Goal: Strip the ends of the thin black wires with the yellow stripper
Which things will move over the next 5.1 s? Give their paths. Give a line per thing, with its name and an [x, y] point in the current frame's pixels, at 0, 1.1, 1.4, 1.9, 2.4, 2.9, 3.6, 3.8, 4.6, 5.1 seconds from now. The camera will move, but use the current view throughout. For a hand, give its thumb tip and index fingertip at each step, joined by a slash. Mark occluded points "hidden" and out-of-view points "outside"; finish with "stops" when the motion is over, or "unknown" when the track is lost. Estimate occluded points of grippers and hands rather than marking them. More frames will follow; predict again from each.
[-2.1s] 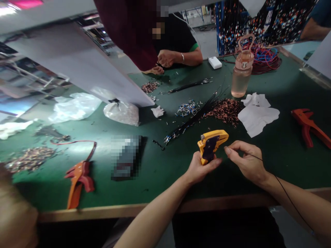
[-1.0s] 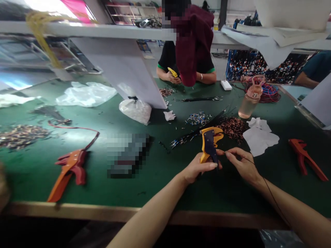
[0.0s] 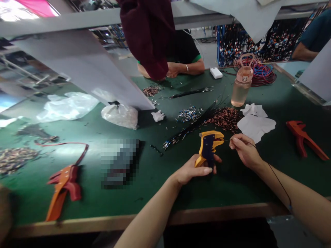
yellow and navy wire stripper: [207, 147] [207, 148] [190, 138] [193, 139] [205, 145] [202, 145] [193, 137] [192, 137] [193, 136] [182, 135]
thin black wire with blue tip: [270, 166] [270, 167] [267, 167] [234, 161] [215, 177] [209, 182] [203, 186] stops
left hand: [211, 172]/[220, 161] [217, 164]/[211, 166] [203, 154]/[207, 149] [202, 157]/[211, 146] [210, 170]/[220, 162] [208, 168]/[217, 161] [203, 152]/[208, 143] [203, 151]/[207, 142] [203, 149]/[206, 138] [193, 146]/[198, 134]
right hand: [230, 139]/[231, 141] [230, 140]/[230, 144] [229, 139]/[230, 144] [217, 154]/[217, 154] [218, 154]/[219, 158] [220, 149]/[224, 155] [229, 114]/[229, 115] [227, 111]/[229, 116] unknown

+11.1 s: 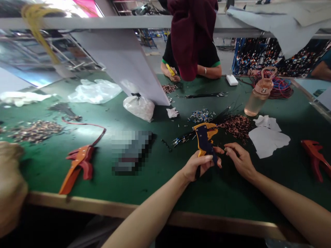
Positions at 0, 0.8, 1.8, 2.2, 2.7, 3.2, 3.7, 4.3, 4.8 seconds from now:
yellow and navy wire stripper: [204, 140] [212, 145] [199, 137] [202, 138] [210, 143] [212, 145] [209, 144] [209, 145] [203, 139]
thin black wire with blue tip: [228, 172] [213, 187] [212, 188] [260, 182] [270, 166] [269, 177] [270, 179] [270, 178] [270, 170]
left hand: [212, 158]/[220, 152] [218, 169]/[224, 162] [209, 151]/[213, 144] [213, 155]/[217, 146] [219, 164]/[222, 153] [221, 167]/[223, 154] [220, 164]/[220, 159] [222, 161]/[216, 164] [216, 156]/[215, 154]
right hand: [226, 149]/[222, 150] [225, 150]/[228, 156] [221, 161]/[213, 158] [227, 156]/[220, 155] [234, 145]/[234, 151] [230, 150]/[228, 156] [229, 150]/[228, 158] [228, 151]/[227, 159] [231, 146]/[230, 152]

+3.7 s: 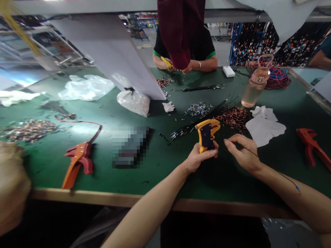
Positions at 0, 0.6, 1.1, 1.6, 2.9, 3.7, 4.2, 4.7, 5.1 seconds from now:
yellow and navy wire stripper: [206, 135] [206, 136] [200, 130] [165, 123] [212, 140] [216, 149] [215, 147] [206, 135] [204, 133]
thin black wire with blue tip: [265, 164] [265, 164] [265, 157] [237, 167] [277, 162] [278, 169] [278, 169] [261, 178] [250, 175]
left hand: [218, 153]/[217, 149] [219, 151]/[214, 153] [213, 145]/[213, 144] [184, 126]/[182, 126] [213, 159]/[222, 150] [218, 169]/[222, 163] [223, 163]/[216, 165] [213, 153]/[220, 144] [212, 151]/[219, 140]
right hand: [225, 140]/[225, 147] [225, 141]/[225, 148] [228, 136]/[227, 142] [208, 157]/[199, 155] [248, 136]/[240, 140] [244, 138]/[237, 144] [244, 137]/[236, 142] [235, 141]/[229, 141] [229, 147]/[225, 146]

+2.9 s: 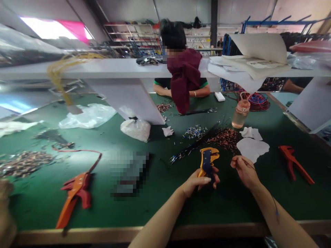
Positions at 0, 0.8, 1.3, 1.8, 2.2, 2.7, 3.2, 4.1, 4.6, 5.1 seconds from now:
yellow and navy wire stripper: [207, 163] [212, 171] [211, 169] [202, 159] [201, 157] [202, 159] [209, 162] [210, 165] [205, 161] [212, 168]
thin black wire with blue tip: [262, 180] [262, 186] [262, 186] [251, 195] [242, 193] [244, 198] [248, 201] [240, 204] [249, 204] [258, 188]
left hand: [209, 181]/[217, 172] [214, 190]/[218, 184] [218, 184]/[213, 186] [209, 176]/[215, 165] [208, 174]/[214, 162] [209, 176]/[215, 163] [215, 181]/[221, 167] [220, 181]/[216, 183] [214, 178]/[216, 172] [214, 191]/[222, 182]
right hand: [237, 158]/[232, 161] [234, 160]/[229, 165] [234, 159]/[228, 163] [227, 163]/[223, 162] [222, 168]/[219, 167] [222, 167]/[222, 170] [227, 168]/[226, 172] [221, 175]/[221, 180] [228, 168]/[228, 173] [230, 164]/[232, 169]

